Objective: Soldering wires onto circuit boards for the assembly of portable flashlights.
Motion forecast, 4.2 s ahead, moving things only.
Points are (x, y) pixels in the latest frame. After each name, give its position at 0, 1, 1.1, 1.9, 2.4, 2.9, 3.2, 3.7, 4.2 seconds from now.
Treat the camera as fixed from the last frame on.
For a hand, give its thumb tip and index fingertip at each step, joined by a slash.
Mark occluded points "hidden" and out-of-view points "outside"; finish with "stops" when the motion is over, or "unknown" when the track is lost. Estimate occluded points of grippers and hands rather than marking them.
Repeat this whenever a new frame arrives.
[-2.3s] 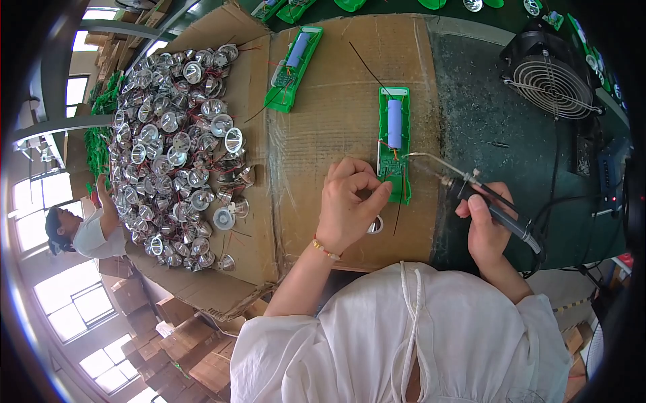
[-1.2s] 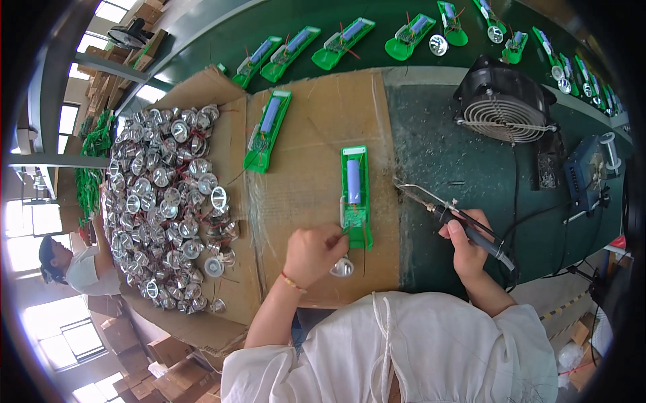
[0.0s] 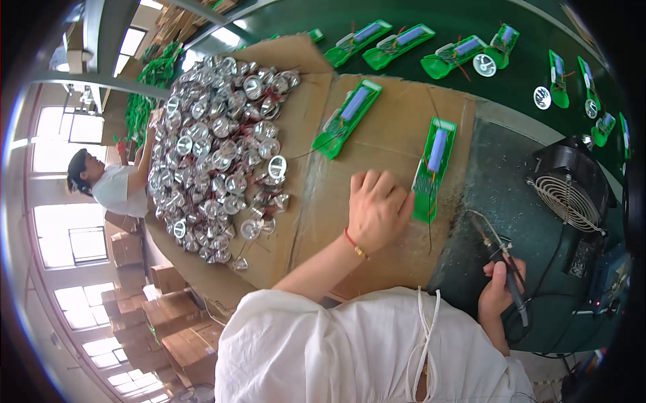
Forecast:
soldering iron: (507, 269) (493, 289) (495, 288) (472, 280) (474, 278) (478, 275) (478, 274) (471, 270) (486, 274)
green flashlight housing with battery: (433, 168) (433, 168) (433, 168) (433, 168) (433, 168) (433, 168) (433, 168) (433, 168) (419, 191)
left hand: (413, 195)/(401, 197) (309, 222)/(295, 220) (308, 247)/(295, 250) (398, 224)/(395, 223) (404, 224)/(399, 224) stops
right hand: (500, 262)/(503, 256) (487, 276)/(490, 267) (488, 274)/(490, 265) (455, 266)/(463, 259) (458, 262)/(465, 257) (465, 261)/(470, 256) (464, 260)/(469, 254) (455, 255)/(462, 249) (476, 258)/(480, 252)

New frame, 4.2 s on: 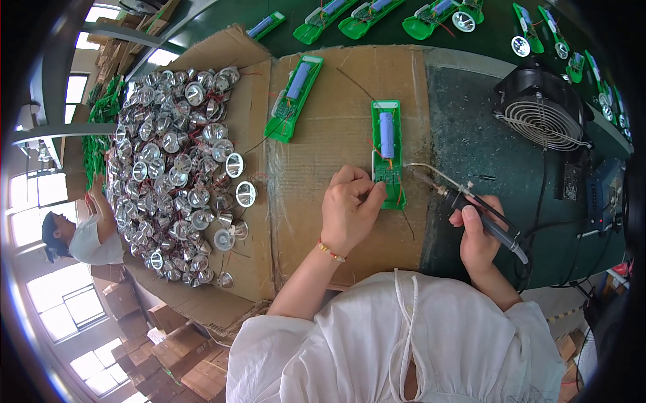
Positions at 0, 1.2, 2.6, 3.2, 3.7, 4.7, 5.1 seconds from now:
soldering iron: (482, 219) (486, 207) (455, 219) (473, 223) (470, 222) (467, 225) (481, 224)
green flashlight housing with battery: (388, 153) (519, 45) stops
green flashlight housing with battery: (431, 18) (419, 40) (383, 156) stops
silver reflector with wires: (245, 193) (245, 193) (369, 226) (369, 225) (366, 224) (368, 218) (368, 219)
left hand: (381, 186)/(375, 193) (394, 57)/(384, 63) (368, 183)/(363, 188) (368, 180)/(363, 185) (363, 186)/(361, 184) (374, 186)/(367, 187) (373, 185)/(366, 187)
right hand: (467, 206)/(469, 199) (474, 202)/(477, 197) (436, 208)/(442, 201) (453, 208)/(456, 200) (446, 209)/(452, 203) (446, 213)/(451, 207) (464, 209)/(467, 202)

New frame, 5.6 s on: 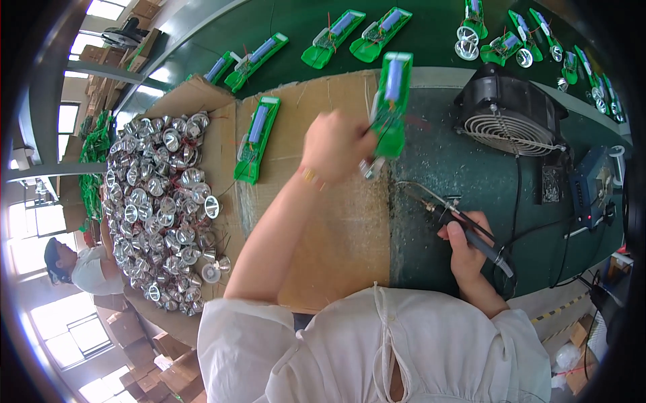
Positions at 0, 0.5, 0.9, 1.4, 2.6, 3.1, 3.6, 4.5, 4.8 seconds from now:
soldering iron: (466, 232) (467, 232) (477, 222) (447, 252) (413, 240) (425, 243) (418, 248) (421, 247) (448, 243)
green flashlight housing with battery: (391, 105) (429, 43) stops
green flashlight housing with battery: (381, 34) (377, 55) (332, 188) stops
silver reflector with wires: (370, 168) (412, 66) stops
silver reflector with wires: hidden hidden hidden (222, 240) (306, 262) (309, 261) (312, 261) (316, 258) (319, 256)
left hand: (370, 132)/(367, 142) (342, 71)/(341, 75) (237, 191)/(229, 198) (221, 201)/(224, 198) (318, 220)/(316, 224) (320, 220)/(318, 223) (327, 221)/(322, 226) (338, 221)/(328, 224) (336, 221)/(327, 225)
right hand: (451, 222)/(455, 216) (451, 223)/(456, 215) (464, 210)/(462, 201) (424, 240)/(430, 230) (390, 231)/(394, 224) (402, 231)/(406, 224) (396, 239)/(401, 230) (399, 237)/(404, 229) (430, 231)/(433, 223)

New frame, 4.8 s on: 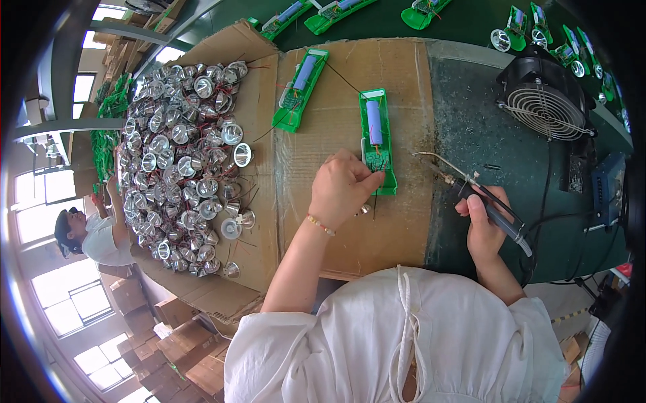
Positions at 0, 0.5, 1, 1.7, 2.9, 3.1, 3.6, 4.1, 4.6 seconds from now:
soldering iron: (489, 210) (496, 204) (496, 206) (502, 201) (457, 216) (468, 219) (481, 223) (464, 214) (459, 204)
green flashlight housing with battery: (376, 141) (448, 71) (484, 12) stops
green flashlight housing with battery: (425, 12) (425, 12) (431, 18) (386, 146) stops
silver reflector with wires: (362, 210) (431, 120) (467, 31) stops
silver reflector with wires: (242, 154) (242, 154) (242, 154) (242, 154) (371, 209) stops
left hand: (376, 179)/(365, 183) (419, 101)/(409, 105) (409, 22)/(402, 25) (229, 154)/(225, 165) (374, 174)/(368, 172) (375, 175)/(368, 173) (349, 174)/(353, 163) (367, 176)/(362, 175) (374, 175)/(365, 178)
right hand: (472, 196)/(474, 189) (481, 193)/(485, 189) (480, 196)/(484, 191) (491, 189)/(491, 182) (436, 202)/(442, 197) (444, 201)/(450, 196) (463, 206)/(466, 199) (443, 202)/(448, 194) (438, 192)/(442, 187)

